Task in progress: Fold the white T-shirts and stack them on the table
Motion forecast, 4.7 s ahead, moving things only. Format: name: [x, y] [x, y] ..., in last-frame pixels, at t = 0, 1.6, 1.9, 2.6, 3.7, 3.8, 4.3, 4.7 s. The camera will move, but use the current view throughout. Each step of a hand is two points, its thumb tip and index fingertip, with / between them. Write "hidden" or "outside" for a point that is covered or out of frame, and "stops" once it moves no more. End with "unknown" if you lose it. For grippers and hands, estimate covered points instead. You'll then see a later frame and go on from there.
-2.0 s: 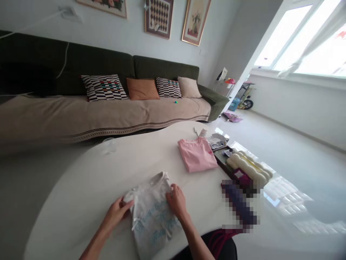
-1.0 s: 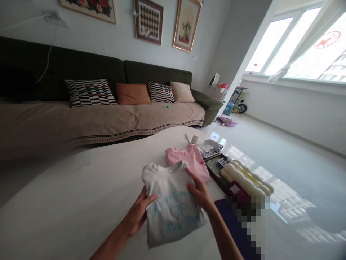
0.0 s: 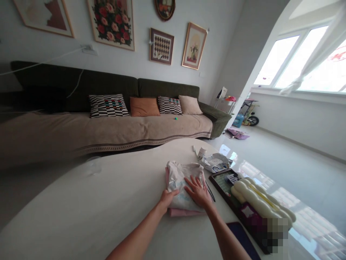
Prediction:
stack of folded pink and white shirts: [184, 212] [76, 232] [34, 252] stops
white T-shirt with cartoon print: hidden [78, 222] outside outside [47, 188] [48, 188] outside [165, 159]
right hand: [186, 187]/[185, 178] outside/[39, 241] outside outside [123, 161]/[109, 147] [128, 154]/[116, 146] [245, 201]/[236, 175] [244, 160]/[235, 151]

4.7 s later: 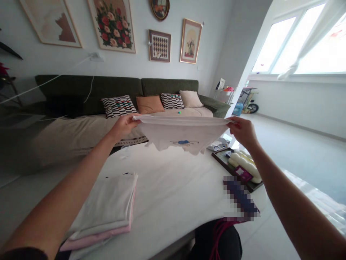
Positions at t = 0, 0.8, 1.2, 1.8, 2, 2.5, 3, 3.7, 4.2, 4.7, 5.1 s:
white T-shirt with cartoon print: [183, 134] [184, 185] [181, 188] [180, 187] [180, 184] [181, 184] [184, 187] [182, 184] [183, 184] [184, 182] [191, 183]
left hand: [144, 122]/[144, 120] [171, 184]/[174, 177] [157, 170]/[152, 165] [170, 166]/[168, 160] [171, 167]/[168, 160] [172, 167]/[167, 159] [170, 166]/[167, 160] [148, 160]/[146, 161] [147, 165]/[145, 166] [148, 160]/[147, 161] [171, 153]/[169, 153]
right hand: [228, 128]/[223, 125] [198, 190]/[196, 183] [193, 193]/[193, 183] [196, 175]/[195, 170] [189, 162]/[189, 157] [194, 159]/[197, 154] [180, 193]/[182, 182] [181, 192]/[183, 181] [160, 227]/[158, 207] [170, 218]/[168, 218] [181, 213]/[182, 212]

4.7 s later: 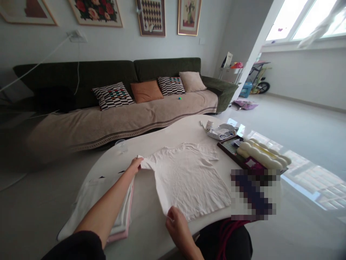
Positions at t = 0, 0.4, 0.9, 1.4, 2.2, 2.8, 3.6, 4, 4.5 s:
white T-shirt with cartoon print: [187, 178] [194, 179] [193, 180] [189, 182] [190, 185] [185, 187] stops
left hand: [146, 155]/[145, 156] [170, 146]/[169, 146] [161, 151]/[161, 150] [157, 155]/[158, 154] [194, 145]/[193, 143] [186, 143]/[186, 144] unknown
right hand: [171, 220]/[168, 221] [183, 214]/[185, 211] [187, 211]/[186, 208] [185, 215]/[181, 205] [222, 185]/[222, 181] [219, 195]/[213, 190] [210, 205]/[206, 198] stops

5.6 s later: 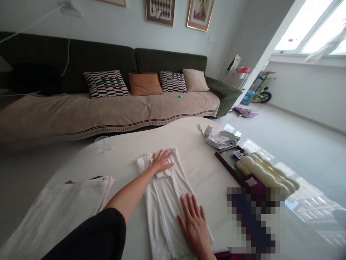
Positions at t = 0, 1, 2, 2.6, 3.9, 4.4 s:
white T-shirt with cartoon print: [170, 201] [169, 199] [157, 206] [156, 202] [159, 210] [162, 209]
left hand: [174, 166]/[172, 155] outside/[174, 245] [143, 182]/[142, 186] [148, 202]/[152, 186] [121, 234]/[132, 232] [150, 191]/[155, 184]
right hand: [178, 217]/[181, 198] [206, 259]/[192, 234] [172, 180]/[174, 177] [158, 191]/[158, 177] [200, 224]/[192, 216] [139, 239]/[139, 225]

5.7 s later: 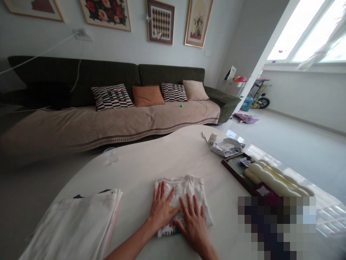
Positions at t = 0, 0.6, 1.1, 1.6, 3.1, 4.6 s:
white T-shirt with cartoon print: [180, 204] [194, 164] [200, 156] stops
white number 7 jersey with dark trim: [77, 224] [77, 224] [77, 224] [72, 235] [161, 162] [174, 218]
left hand: [179, 209]/[176, 189] [172, 193]/[175, 174] [74, 225]/[76, 211] unknown
right hand: [175, 221]/[180, 200] [187, 177]/[190, 168] [165, 179]/[161, 174] outside/[60, 236] [239, 131]/[243, 132] outside

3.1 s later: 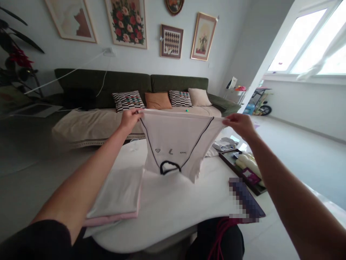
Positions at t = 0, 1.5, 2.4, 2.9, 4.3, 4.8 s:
white number 7 jersey with dark trim: [176, 143] [182, 183] [180, 186] [179, 179] [179, 174] [179, 174]
smartphone in dark red case: [248, 198] [248, 198] [248, 198] [248, 198] [248, 198] [239, 207]
right hand: [221, 123]/[223, 123] [214, 209]/[211, 210] [209, 175]/[209, 174] unknown

